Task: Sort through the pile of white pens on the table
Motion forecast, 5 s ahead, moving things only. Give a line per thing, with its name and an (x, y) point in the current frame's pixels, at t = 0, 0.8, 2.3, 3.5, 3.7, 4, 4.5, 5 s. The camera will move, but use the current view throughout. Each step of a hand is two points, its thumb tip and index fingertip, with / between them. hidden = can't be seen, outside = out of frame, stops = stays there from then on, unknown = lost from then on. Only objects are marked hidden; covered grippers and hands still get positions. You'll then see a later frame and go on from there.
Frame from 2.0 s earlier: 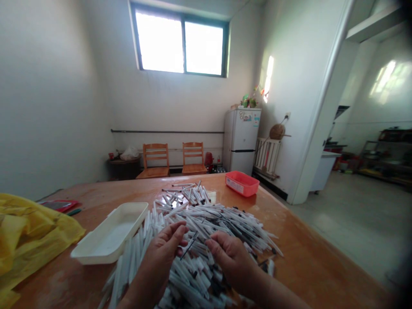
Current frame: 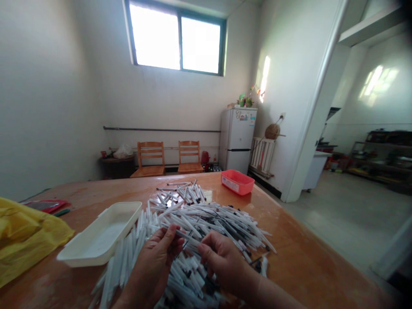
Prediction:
white pen: hidden hidden hidden (175, 230) (185, 241) (181, 240) (164, 213) (192, 237)
left hand: (178, 229)/(178, 229) (178, 227)/(176, 230) (180, 242)/(188, 235) (158, 220)/(166, 216) (168, 224)/(174, 223) (174, 225)/(174, 234) (166, 223)/(166, 219) (183, 230)/(186, 231)
right hand: (199, 245)/(203, 255) (203, 248)/(200, 248) (208, 196)/(211, 196) (200, 247)/(201, 246) (198, 244)/(194, 257) (192, 252)/(197, 265) (204, 244)/(208, 254) (211, 230)/(206, 245)

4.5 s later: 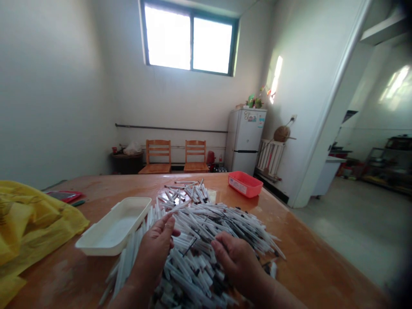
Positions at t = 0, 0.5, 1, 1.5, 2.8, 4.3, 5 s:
white pen: (175, 210) (202, 235) (199, 233) (200, 234) hidden hidden hidden
white pen: hidden hidden hidden hidden hidden (189, 223) (192, 241)
left hand: (177, 219)/(176, 215) (194, 228)/(196, 229) (190, 226)/(189, 228) (189, 225)/(189, 228) (178, 228)/(179, 215) (179, 219)/(182, 217) (185, 223)/(181, 237)
right hand: (214, 244)/(217, 254) (222, 230)/(215, 245) (214, 238)/(214, 246) (213, 242)/(216, 247) (229, 226)/(228, 226) (207, 220)/(207, 224) (202, 255)/(207, 264)

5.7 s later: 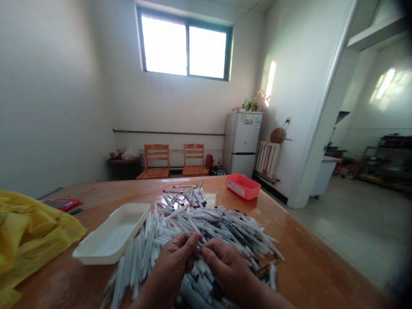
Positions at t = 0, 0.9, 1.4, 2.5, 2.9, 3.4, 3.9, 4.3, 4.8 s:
white pen: (198, 245) (193, 240) (196, 242) (196, 243) (196, 243) (190, 233) (190, 243) (191, 243) hidden
left hand: (198, 235)/(200, 242) (179, 228)/(180, 231) (190, 231)/(192, 237) (191, 230)/(190, 240) (191, 231)/(190, 243) (193, 231)/(192, 224) (180, 225)/(176, 238) (181, 226)/(178, 236) (184, 236)/(188, 221)
right hand: (205, 249)/(206, 263) (209, 249)/(211, 258) (208, 251)/(207, 253) (208, 242)/(205, 257) (205, 244)/(206, 258) (207, 246)/(210, 254) (210, 249)/(211, 253) (209, 254)/(208, 256) (224, 235)/(224, 232)

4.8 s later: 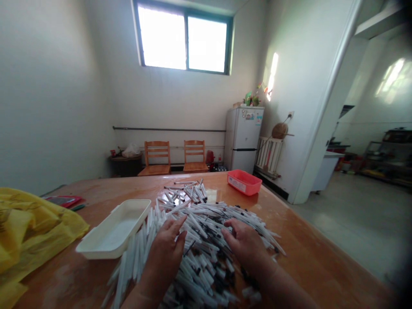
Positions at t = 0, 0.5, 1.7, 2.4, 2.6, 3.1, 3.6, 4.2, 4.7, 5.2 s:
white pen: hidden hidden (181, 235) (185, 234) (186, 236) (155, 232) (182, 219) (193, 232) stops
left hand: (184, 232)/(188, 217) (193, 248)/(204, 239) (188, 233)/(193, 228) (174, 220)/(179, 220) (176, 220)/(179, 222) (158, 217)/(156, 223) (184, 224)/(185, 219) (184, 224)/(184, 224) stops
right hand: (225, 230)/(224, 227) (217, 209)/(217, 212) (209, 202)/(212, 202) (198, 242)/(192, 261) (196, 251)/(202, 265) (196, 262)/(203, 269) (208, 242)/(211, 252) (206, 237)/(206, 251) (204, 241)/(207, 244) (206, 236)/(207, 250)

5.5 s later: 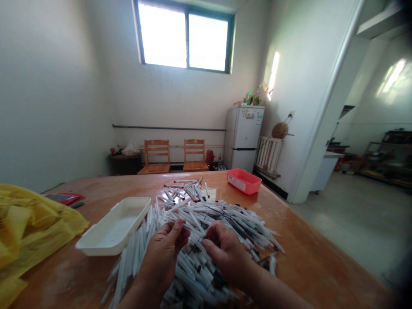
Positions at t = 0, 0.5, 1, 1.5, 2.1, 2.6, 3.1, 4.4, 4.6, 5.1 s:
white pen: hidden hidden hidden hidden hidden (183, 235) (173, 224) (186, 233) (185, 236) (188, 232)
left hand: (186, 222)/(184, 224) (187, 222)/(183, 227) (182, 219)/(179, 225) (167, 214)/(165, 208) (191, 242)/(198, 240) (188, 232)/(194, 231) (180, 221)/(181, 216) (180, 219)/(179, 221) (179, 219)/(178, 221) (177, 218)/(181, 218)
right hand: (205, 242)/(208, 242) (209, 245)/(208, 243) (210, 243)/(208, 234) (218, 232)/(219, 233) (217, 210)/(218, 211) (207, 194)/(210, 191) (203, 197)/(204, 201) (197, 252)/(203, 260) (196, 252)/(202, 257) (203, 244)/(198, 261)

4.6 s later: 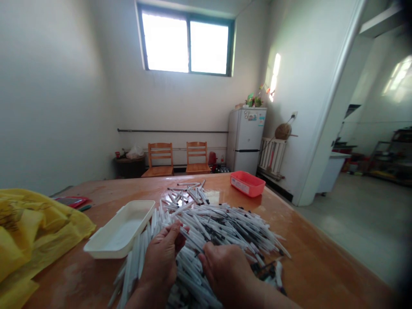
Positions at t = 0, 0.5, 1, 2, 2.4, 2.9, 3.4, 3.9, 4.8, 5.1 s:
white pen: (189, 239) (192, 236) (179, 214) (181, 212) (178, 212) (202, 239) (199, 234) stops
left hand: (183, 222)/(182, 225) (181, 221)/(185, 221) (183, 221)/(182, 229) (183, 222)/(182, 227) (176, 220)/(176, 227) (200, 233)/(201, 239) (191, 227)/(190, 228) stops
right hand: (200, 256)/(206, 261) (207, 248)/(203, 265) (201, 256)/(207, 261) (202, 254)/(207, 262) (210, 245)/(215, 256) (205, 247)/(206, 256) (212, 235)/(208, 252) (208, 238)/(209, 247) stops

